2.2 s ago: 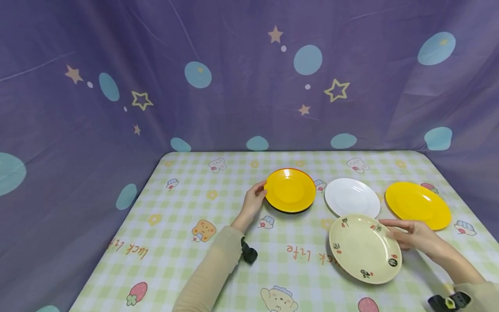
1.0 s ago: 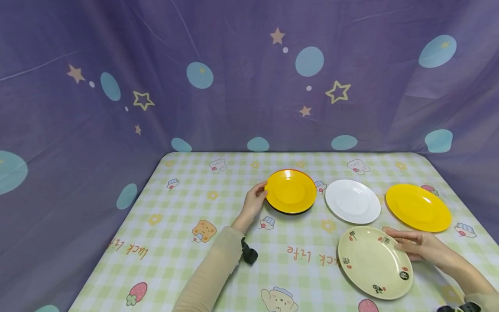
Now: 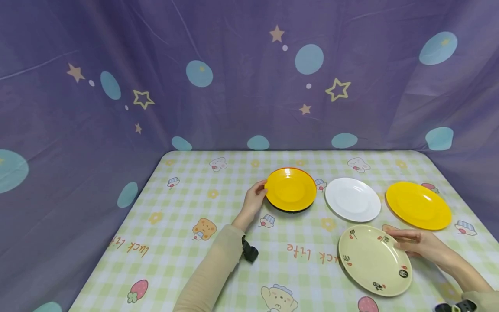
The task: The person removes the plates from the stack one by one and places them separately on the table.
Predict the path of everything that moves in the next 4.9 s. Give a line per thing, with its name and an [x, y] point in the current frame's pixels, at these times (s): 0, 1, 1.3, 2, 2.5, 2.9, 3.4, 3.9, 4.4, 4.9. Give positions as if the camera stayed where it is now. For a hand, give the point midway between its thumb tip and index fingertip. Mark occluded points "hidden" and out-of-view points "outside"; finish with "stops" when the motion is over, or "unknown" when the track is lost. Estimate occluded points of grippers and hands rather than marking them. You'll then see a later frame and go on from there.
right hand: [383, 236] [354, 204] [339, 197] [319, 188] [313, 186] [311, 186] stops

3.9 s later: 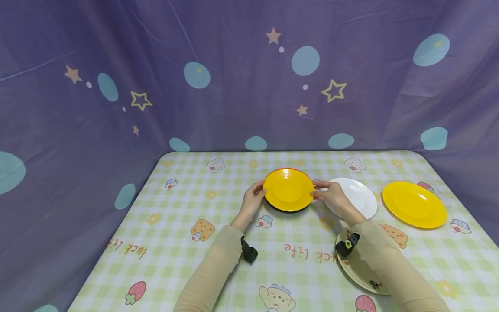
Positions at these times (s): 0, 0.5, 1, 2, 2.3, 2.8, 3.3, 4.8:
yellow plate: [288, 190] [289, 190] [291, 190] [294, 191] [296, 191] [300, 191] [307, 191] [339, 197]
right hand: [306, 188] [306, 189] [307, 189] [311, 187] [314, 186] [318, 186] [326, 187] [357, 193]

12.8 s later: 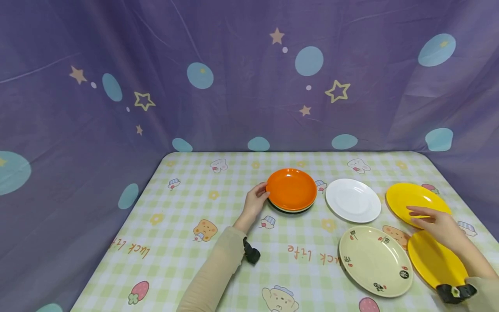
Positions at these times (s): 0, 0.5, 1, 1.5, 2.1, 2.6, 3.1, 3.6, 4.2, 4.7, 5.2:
right hand: [403, 215] [366, 204] [338, 194] [321, 189] [314, 187] stops

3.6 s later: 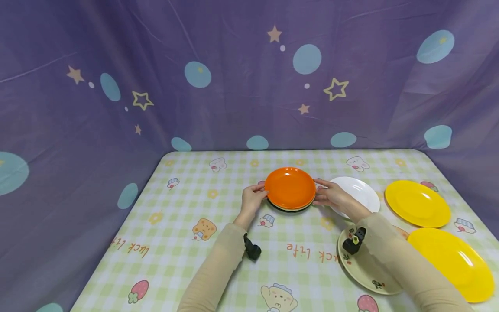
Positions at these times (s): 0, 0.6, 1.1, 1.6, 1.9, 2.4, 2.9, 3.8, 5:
orange plate: [290, 188] [288, 188] [285, 190] [281, 189] [275, 188] [263, 186] [251, 185] [236, 188] [235, 192]
left hand: [262, 188] [260, 189] [256, 187] [252, 186] [245, 185] [233, 184] [222, 185] [208, 188] [208, 190]

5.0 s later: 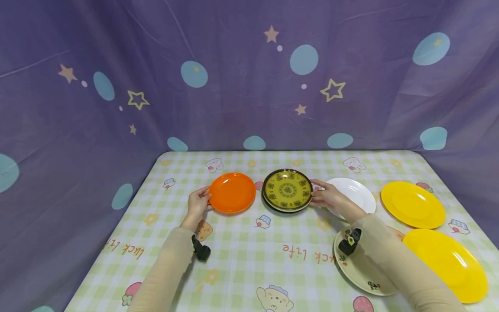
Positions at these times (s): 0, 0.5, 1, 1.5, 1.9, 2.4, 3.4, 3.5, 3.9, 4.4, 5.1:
left hand: [205, 190] [204, 190] [205, 190] [205, 190] [206, 183] [222, 181] [247, 183] [249, 184] [254, 185] [258, 186] [261, 187]

